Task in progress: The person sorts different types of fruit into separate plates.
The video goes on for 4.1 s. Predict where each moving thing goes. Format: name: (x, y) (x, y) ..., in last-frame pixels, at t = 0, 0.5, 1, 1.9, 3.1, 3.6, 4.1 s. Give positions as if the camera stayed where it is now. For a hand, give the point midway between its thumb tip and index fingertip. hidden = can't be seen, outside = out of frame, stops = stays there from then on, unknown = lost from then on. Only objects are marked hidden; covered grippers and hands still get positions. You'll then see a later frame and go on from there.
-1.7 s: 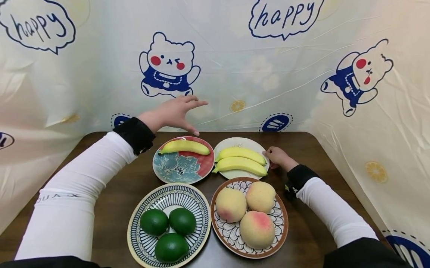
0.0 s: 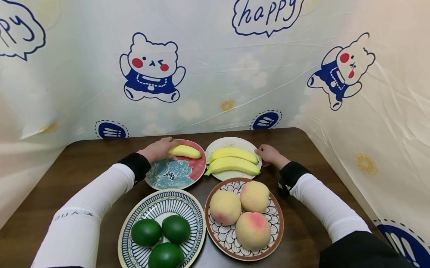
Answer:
yellow banana: (179, 150) (178, 147) (176, 132) (195, 110) (237, 126) (239, 138) hidden
left hand: (177, 152) (176, 149) (173, 134) (191, 112) (232, 129) (234, 140) unknown

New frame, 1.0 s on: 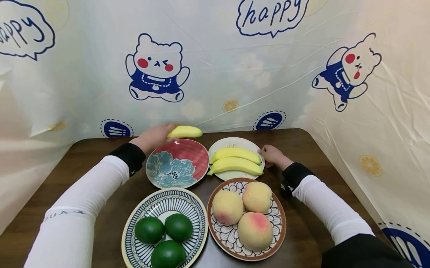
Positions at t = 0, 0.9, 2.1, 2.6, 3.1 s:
yellow banana: (179, 132) (199, 110) (240, 126) (242, 139) hidden
left hand: (176, 134) (195, 112) (235, 129) (237, 140) unknown

